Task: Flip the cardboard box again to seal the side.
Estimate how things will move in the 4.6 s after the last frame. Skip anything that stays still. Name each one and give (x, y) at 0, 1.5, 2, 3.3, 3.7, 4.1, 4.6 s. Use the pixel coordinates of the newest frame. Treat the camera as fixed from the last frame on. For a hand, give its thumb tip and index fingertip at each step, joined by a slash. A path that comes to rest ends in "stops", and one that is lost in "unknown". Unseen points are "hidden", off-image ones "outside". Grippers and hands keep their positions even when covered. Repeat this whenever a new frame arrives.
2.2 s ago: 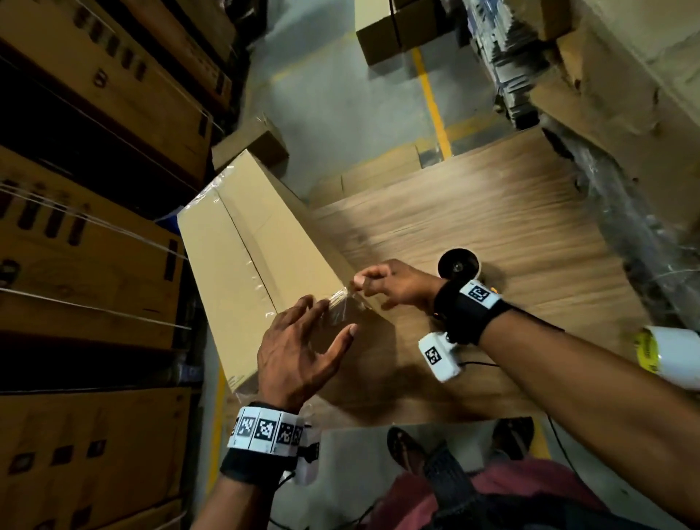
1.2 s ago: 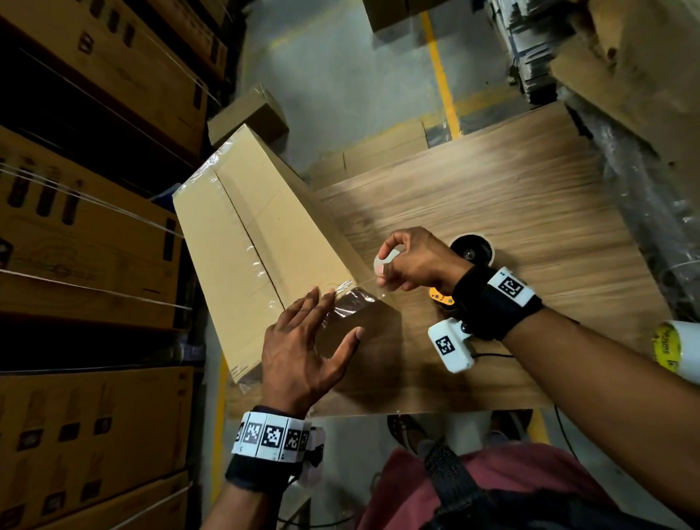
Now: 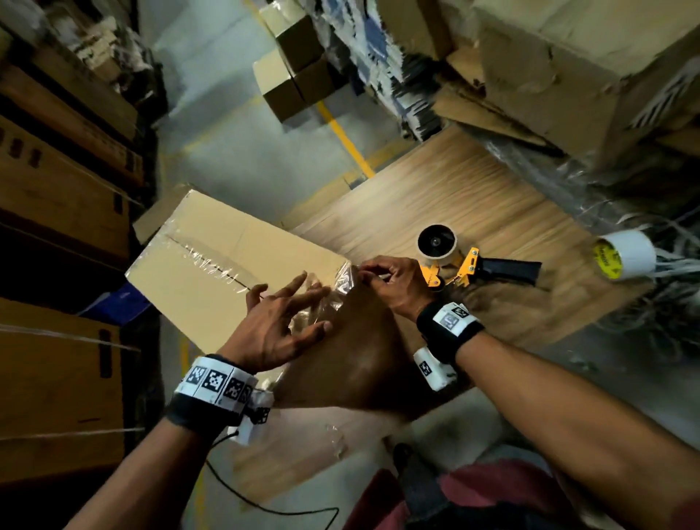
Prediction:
plain taped cardboard box: (268, 290) (251, 292) (225, 300) (200, 315) (195, 318) (194, 319) (189, 319)
left hand: (328, 322)/(333, 284) (265, 328)/(265, 303) (273, 405)/(276, 341) (287, 379)/(270, 345) (276, 381)/(261, 350) (258, 393)/(256, 366) (235, 391)/(221, 365)
right hand: (362, 273)/(358, 266) (334, 272)/(324, 249) (298, 332)/(288, 285) (282, 363)/(270, 329) (279, 370)/(269, 320) (281, 362)/(270, 342) (279, 353)/(267, 322)

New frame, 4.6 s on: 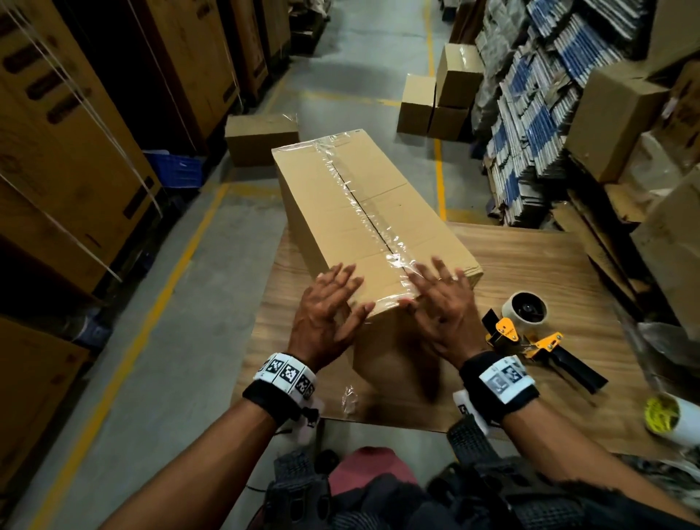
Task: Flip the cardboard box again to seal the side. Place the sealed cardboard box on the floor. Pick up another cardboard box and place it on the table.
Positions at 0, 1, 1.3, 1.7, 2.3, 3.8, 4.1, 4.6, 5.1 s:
plain taped cardboard box: (372, 224) (301, 181) (194, 132) (113, 178) (159, 274) (188, 308) stops
left hand: (367, 301)/(359, 274) (254, 212)/(244, 225) (142, 210)/(139, 194) (51, 222)/(48, 213) (115, 314)/(115, 309) (119, 305)/(120, 299) (150, 307)/(155, 301) (362, 250)/(366, 244) outside
right hand: (408, 299)/(411, 270) (372, 202)/(368, 194) (271, 152)/(274, 143) (148, 192)/(148, 185) (174, 292)/(183, 287) (136, 294)/(137, 293) (174, 303)/(170, 301) (428, 261)/(424, 260) outside

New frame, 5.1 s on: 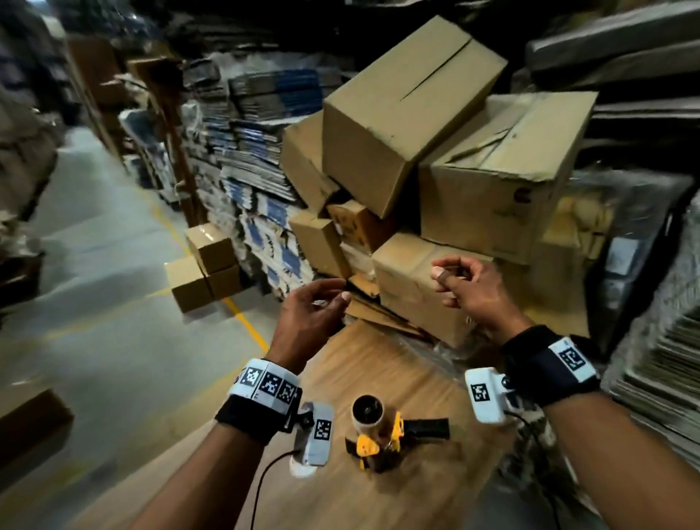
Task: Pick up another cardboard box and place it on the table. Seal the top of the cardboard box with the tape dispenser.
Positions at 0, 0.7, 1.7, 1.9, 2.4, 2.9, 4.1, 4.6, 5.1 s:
cardboard box with scuffed corner: (407, 111) (407, 111) (412, 23) (346, 4) (129, 234) (156, 451) (180, 472) (221, 473) (261, 486)
orange tape dispenser with tape roll: (388, 435) (388, 435) (388, 435) (388, 435) (388, 435) (388, 435) (385, 432) (365, 446) (250, 446)
left hand: (347, 293)/(348, 285) (370, 90)/(320, 91) (344, 36)/(304, 35) (273, 39)/(232, 39) (22, 302)/outside outside (229, 464)/(220, 446) (253, 515)/(253, 481) outside/(171, 526)
right hand: (435, 267)/(434, 264) (450, 135)/(456, 128) (383, 119)/(406, 86) (350, 103)/(367, 81) (163, 319)/(174, 293) outside/(186, 501) (422, 448)/(420, 432) (420, 458)/(397, 444) (316, 470)/(278, 457)

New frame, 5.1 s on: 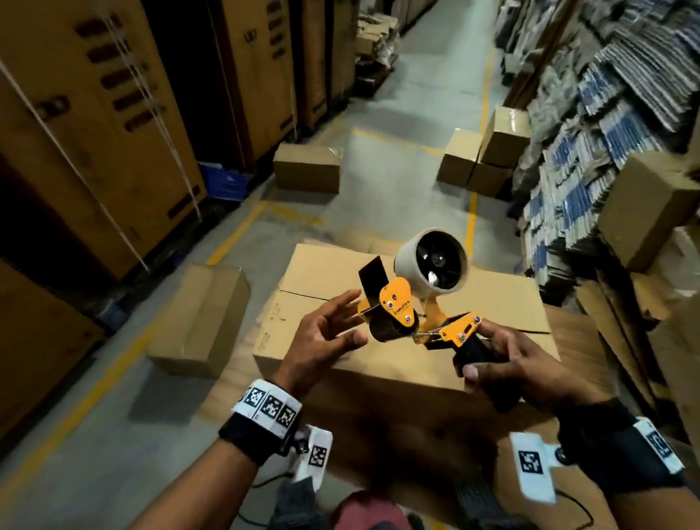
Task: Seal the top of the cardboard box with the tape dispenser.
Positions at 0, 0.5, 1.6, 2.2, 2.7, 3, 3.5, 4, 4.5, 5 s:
orange tape dispenser with tape roll: (429, 304) (324, 258) (289, 230) (293, 235) (252, 230) (280, 248) (315, 266) (319, 274) stops
left hand: (367, 333)/(357, 293) (298, 317)/(293, 291) (268, 265)/(272, 259) (269, 256)/(275, 274) (257, 275)/(272, 272) (250, 283)/(252, 282) (254, 283)/(255, 280) (268, 292)/(269, 273) (276, 316)/(264, 273) (288, 312)/(279, 279)
right hand: (465, 373)/(444, 333) (383, 325)/(384, 291) (357, 301)/(361, 266) (359, 305)/(370, 271) (341, 279)/(356, 252) (366, 290)/(372, 268) (386, 309)/(392, 285) (383, 318)/(391, 291) (376, 321)/(387, 293) (377, 318)/(374, 295)

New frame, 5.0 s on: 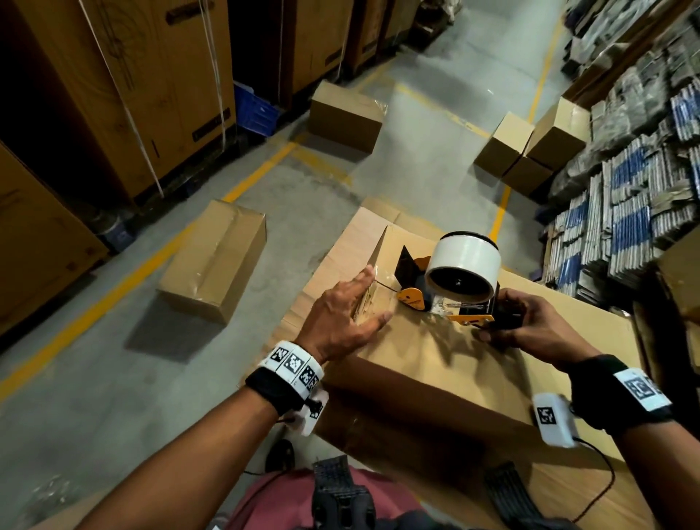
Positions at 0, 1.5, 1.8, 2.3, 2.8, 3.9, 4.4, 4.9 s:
orange tape dispenser with tape roll: (457, 290) (476, 289) (546, 307) (551, 328) (545, 332) (559, 336) (551, 329) (513, 321)
left hand: (387, 311)/(372, 266) (426, 346)/(395, 271) (429, 347)/(398, 271) (430, 347)/(399, 271) (465, 362)/(424, 286) (535, 334)/(538, 258) (518, 324)/(526, 278) (490, 364)/(452, 286)
right hand: (482, 337)/(480, 309) (512, 330)/(504, 315) (581, 353)/(574, 333) (585, 372)/(580, 350) (592, 378)/(589, 347) (608, 367)/(603, 286) (580, 345)/(579, 292) (571, 381)/(570, 331)

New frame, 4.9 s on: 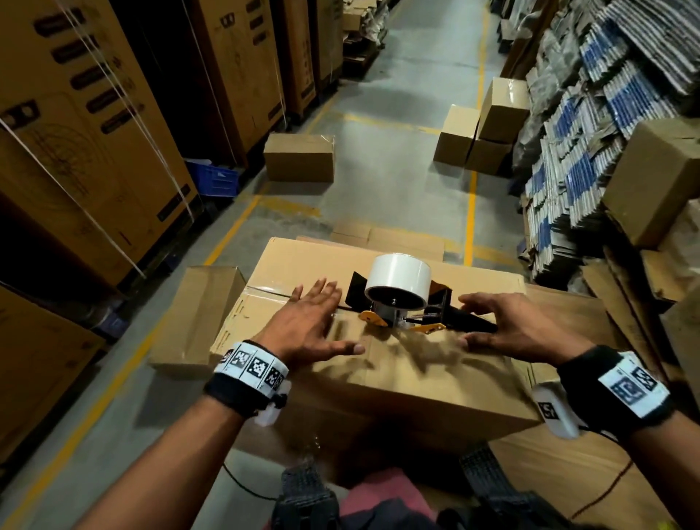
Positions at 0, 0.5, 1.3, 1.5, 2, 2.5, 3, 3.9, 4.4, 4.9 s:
orange tape dispenser with tape roll: (400, 302) (425, 298) (474, 321) (456, 322) (459, 320) (468, 317) (564, 342) (570, 354) (611, 363) (594, 359)
left hand: (362, 347)/(340, 286) (356, 352)/(340, 296) (337, 351)/(326, 296) (329, 351)/(315, 291) (410, 375)/(378, 306) (429, 381)/(396, 314) (426, 381)/(396, 313) (537, 389)/(497, 329) (518, 382)/(495, 330) (519, 384)/(495, 330)
right hand: (459, 343)/(458, 295) (488, 326)/(475, 301) (527, 357)/(517, 330) (508, 362)/(504, 319) (498, 356)/(495, 319) (523, 345)/(513, 331) (601, 380)/(600, 370) (562, 401)/(554, 376) (628, 401)/(619, 391) (618, 402)/(614, 396)

